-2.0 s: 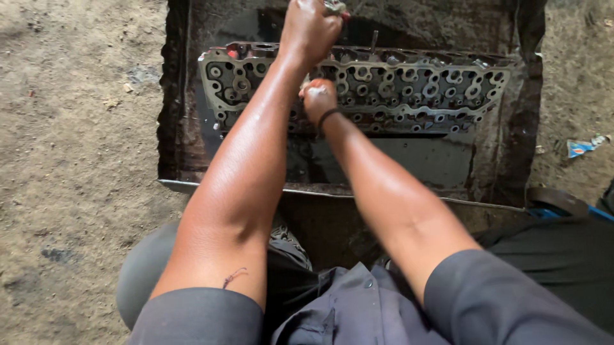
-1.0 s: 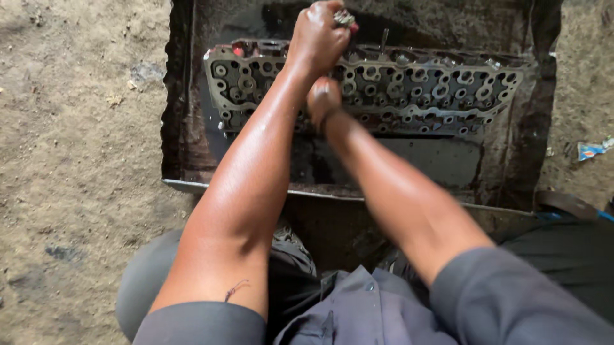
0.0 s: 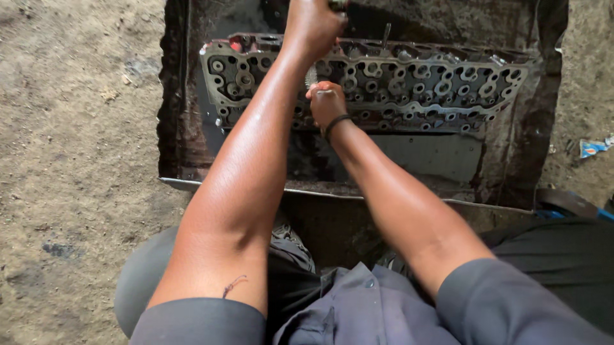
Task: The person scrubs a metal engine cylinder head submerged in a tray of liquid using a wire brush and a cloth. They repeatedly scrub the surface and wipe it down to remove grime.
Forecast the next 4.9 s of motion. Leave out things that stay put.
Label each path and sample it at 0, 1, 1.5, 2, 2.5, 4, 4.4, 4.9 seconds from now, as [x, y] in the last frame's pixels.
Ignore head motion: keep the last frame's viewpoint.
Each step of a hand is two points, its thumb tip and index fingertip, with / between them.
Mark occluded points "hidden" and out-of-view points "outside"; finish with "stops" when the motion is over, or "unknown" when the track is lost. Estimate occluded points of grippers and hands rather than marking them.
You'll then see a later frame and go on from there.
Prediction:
wire bottle brush with loop handle: [312, 78] hidden hidden hidden [312, 93] hidden hidden [327, 124]
dirty red and dark cloth rag: [338, 7] [341, 6] [340, 5] [336, 13] [326, 15] hidden hidden [345, 97]
left hand: [341, 17]/[339, 7] [351, 11]/[341, 5] [348, 10]/[340, 6] [342, 16]/[332, 2] [336, 21]/[326, 7] [330, 169]/[328, 165] [332, 164]/[331, 160] [350, 95]/[342, 83]
right hand: [313, 84]/[312, 94] [308, 78]/[305, 85] [308, 74]/[307, 82] [303, 61]/[302, 68] [318, 112]/[315, 120] [381, 160]/[386, 153] [384, 162]/[387, 157] [331, 136]/[325, 127]

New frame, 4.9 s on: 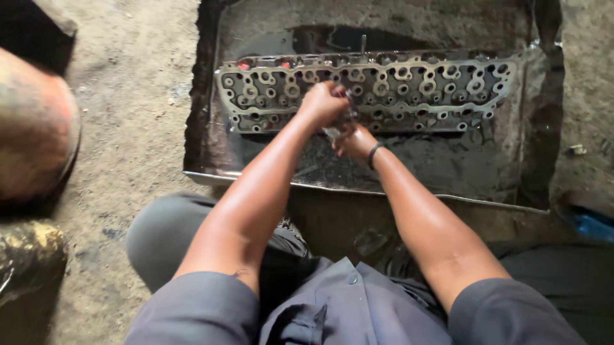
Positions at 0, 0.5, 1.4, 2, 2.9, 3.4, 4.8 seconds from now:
wire bottle brush with loop handle: [333, 135] [288, 43] [274, 83] [296, 90] [293, 87] [298, 95] [288, 99]
dirty red and dark cloth rag: [342, 105] [305, 58] [299, 38] [286, 21] [256, 23] [262, 27] [246, 43]
left hand: [346, 103]/[340, 94] [277, 45]/[289, 59] [281, 86]/[286, 96] [301, 100]/[305, 107] [293, 84]/[300, 89] [296, 90]/[297, 95] [288, 92]/[291, 99]
right hand: [337, 146]/[331, 139] [293, 62]/[289, 68] [296, 47]/[293, 35] [281, 31]/[280, 11] [255, 33]/[248, 21] [243, 17]/[252, 28] [229, 45]/[246, 53]

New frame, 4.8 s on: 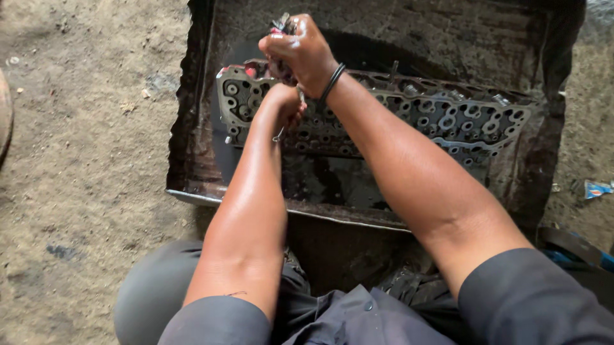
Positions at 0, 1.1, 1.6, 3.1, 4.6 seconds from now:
wire bottle brush with loop handle: [298, 102] [292, 124] [288, 125] [290, 104] [290, 105]
dirty red and dark cloth rag: [281, 46] [279, 43] [282, 48] [373, 168] [361, 170]
left hand: [299, 94]/[302, 103] [297, 89]/[299, 96] [300, 82]/[299, 90] stops
right hand: [262, 45]/[278, 56] [266, 54]/[271, 55] [267, 49]/[277, 56] [360, 172]/[376, 169] [356, 181]/[358, 173]

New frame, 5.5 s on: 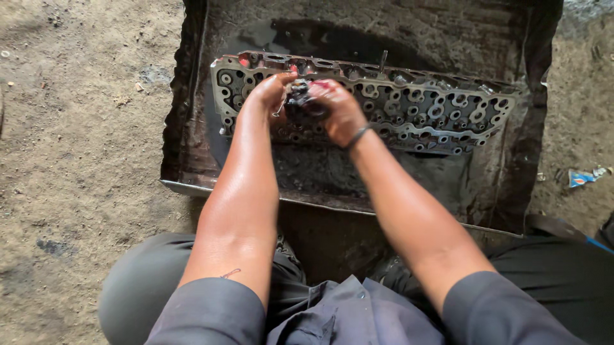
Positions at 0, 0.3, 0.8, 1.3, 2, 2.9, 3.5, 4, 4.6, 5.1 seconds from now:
wire bottle brush with loop handle: [285, 96] [294, 99] [289, 101] [289, 105] [290, 112] [277, 114] [282, 97] [284, 112] [279, 97] [275, 110]
dirty red and dark cloth rag: [305, 102] [306, 99] [300, 56] [273, 37] [262, 38] [270, 39] [357, 171] [355, 177] stops
left hand: [296, 74]/[304, 88] [298, 82]/[310, 91] [296, 87]/[300, 92] [292, 81]/[296, 87] [292, 76]/[293, 83] [295, 79]/[292, 88] [286, 85]/[283, 94] [292, 72]/[285, 85] [274, 104]/[271, 111] [274, 131]/[271, 132]
right hand: [311, 95]/[310, 84] [293, 114]/[302, 90] [305, 61]/[293, 33] [259, 8]/[261, 9] [250, 22]/[254, 17] [269, 38]/[264, 30] [352, 181]/[360, 167] [354, 189]/[361, 167] [360, 170]/[365, 166] [353, 170]/[358, 164]

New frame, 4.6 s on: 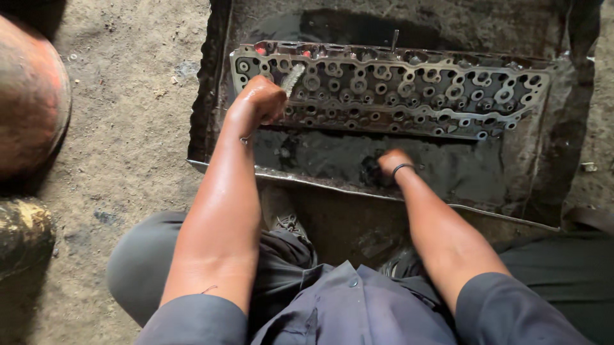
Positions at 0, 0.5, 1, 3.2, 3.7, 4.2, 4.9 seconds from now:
wire bottle brush with loop handle: [289, 84] [285, 97] [272, 94] [275, 79] [274, 82] [270, 85] [277, 111]
dirty red and dark cloth rag: [374, 170] [371, 170] [354, 155] hidden [213, 32] [288, 108] [348, 168]
left hand: [284, 92]/[281, 99] [284, 119]/[282, 120] [267, 116]/[267, 117] [275, 76]/[279, 78] [271, 84]/[274, 89] [275, 87]/[274, 89] [272, 89]/[273, 93]
right hand: [379, 159]/[385, 155] [371, 159]/[378, 153] [357, 156]/[354, 150] unknown

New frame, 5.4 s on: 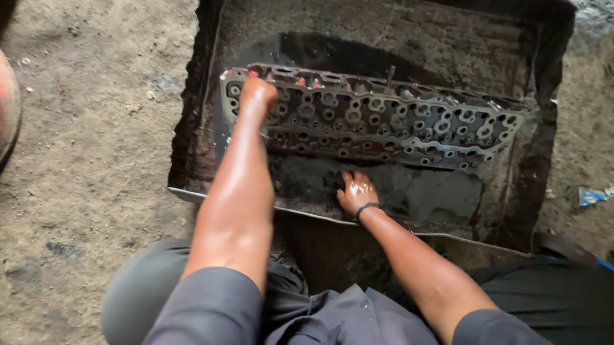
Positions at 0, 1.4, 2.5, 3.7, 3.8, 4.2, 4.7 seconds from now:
wire bottle brush with loop handle: hidden [268, 94] [262, 118] [259, 118] [261, 119] [264, 114] [267, 112]
dirty red and dark cloth rag: [340, 182] [341, 180] [340, 181] [354, 178] [351, 176] [291, 120] [262, 90]
right hand: [340, 192]/[345, 171] [342, 193]/[348, 170] [349, 188]/[352, 174] [354, 186]/[356, 174] [349, 184]/[346, 173] [305, 95]/[286, 105] [247, 87]/[252, 71]

